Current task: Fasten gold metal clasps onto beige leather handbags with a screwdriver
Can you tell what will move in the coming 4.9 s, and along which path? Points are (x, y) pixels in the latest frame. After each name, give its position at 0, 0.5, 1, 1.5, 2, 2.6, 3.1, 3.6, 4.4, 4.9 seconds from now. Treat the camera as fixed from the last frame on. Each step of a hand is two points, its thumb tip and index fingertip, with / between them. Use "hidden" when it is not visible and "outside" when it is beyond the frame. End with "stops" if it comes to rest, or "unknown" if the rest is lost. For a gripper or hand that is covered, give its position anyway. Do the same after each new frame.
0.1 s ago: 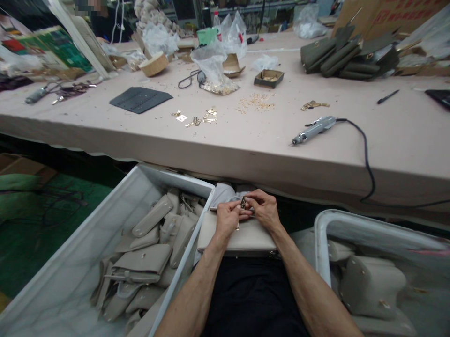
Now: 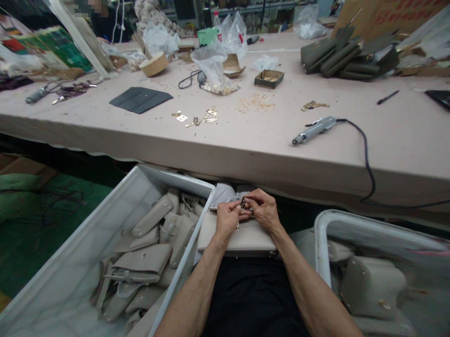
gold metal clasp: (243, 203) (243, 203) (243, 204) (243, 203) (242, 204) (243, 204) (244, 205) (243, 206) (249, 205) (253, 205)
left hand: (244, 206)/(248, 202) (243, 206)/(247, 201) (242, 207)/(247, 202) (243, 206)/(247, 200) (243, 206)/(246, 201) (245, 208)/(248, 203) (246, 208)/(249, 203) (245, 209)/(247, 202) (251, 212)/(250, 204) (250, 212)/(254, 203)
right hand: (247, 199)/(245, 198) (246, 199)/(244, 197) (247, 199)/(243, 197) (247, 199)/(243, 198) (247, 199)/(243, 198) (248, 199)/(244, 198) (248, 202)/(243, 198) (248, 202)/(245, 200) (252, 208)/(246, 201) (256, 210)/(250, 203)

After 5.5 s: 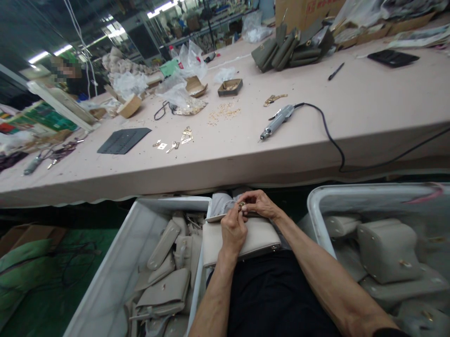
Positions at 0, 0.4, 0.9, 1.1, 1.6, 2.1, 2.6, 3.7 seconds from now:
left hand: (241, 212)/(244, 203) (240, 211)/(243, 201) (239, 211)/(242, 200) (239, 211)/(242, 201) (239, 211)/(244, 202) (237, 213)/(241, 204) (237, 212)/(241, 204) (240, 208)/(244, 212)

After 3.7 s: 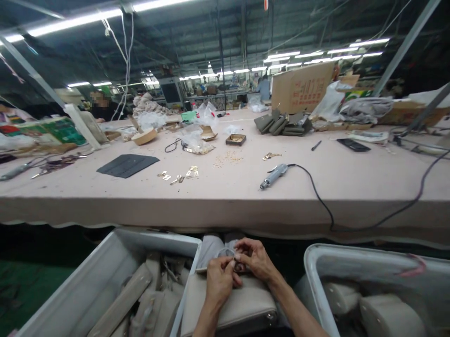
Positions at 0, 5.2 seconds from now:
grey corded electric screwdriver: (274, 176) (259, 158)
right hand: (234, 259)/(234, 252) (254, 151)/(259, 153)

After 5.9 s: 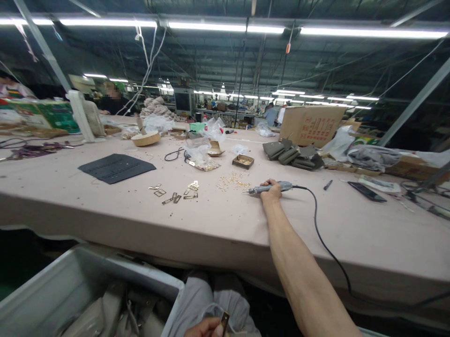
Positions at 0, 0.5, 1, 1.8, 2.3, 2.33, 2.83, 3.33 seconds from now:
grey corded electric screwdriver: (271, 188) (291, 257) (269, 332) outside outside outside outside (320, 321)
right hand: (273, 176)/(274, 183) (285, 238)/(290, 242) (251, 315)/(259, 317) outside outside outside (277, 329)/(285, 332) (310, 301)/(317, 304)

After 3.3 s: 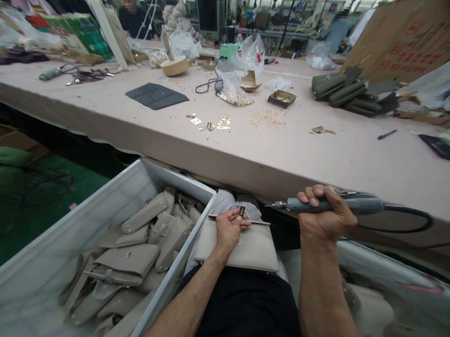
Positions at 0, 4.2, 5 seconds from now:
beige leather handbag: (237, 244) (241, 219) (236, 240)
grey corded electric screwdriver: (330, 204) (314, 126) (283, 204)
left hand: (244, 215)/(245, 211) (249, 206)/(246, 208) (241, 215)/(244, 211)
right hand: (328, 192)/(332, 196) (317, 112)/(321, 117) (276, 189)/(281, 195)

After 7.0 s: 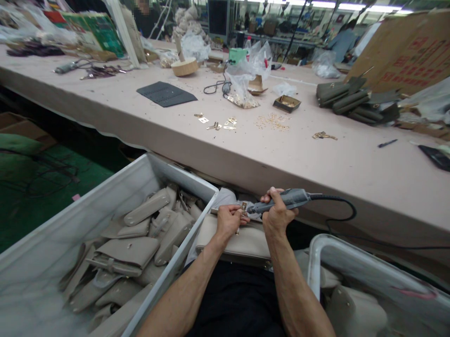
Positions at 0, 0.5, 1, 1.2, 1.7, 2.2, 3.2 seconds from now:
grey corded electric screwdriver: (280, 202) (280, 202) (280, 202) (280, 202) (278, 204) (274, 203) (255, 190)
right hand: (272, 187)/(276, 194) (272, 187)/(276, 194) (273, 188)/(276, 195) (273, 188)/(276, 195) (271, 190)/(273, 195) (262, 190)/(263, 196) (236, 193)/(243, 195)

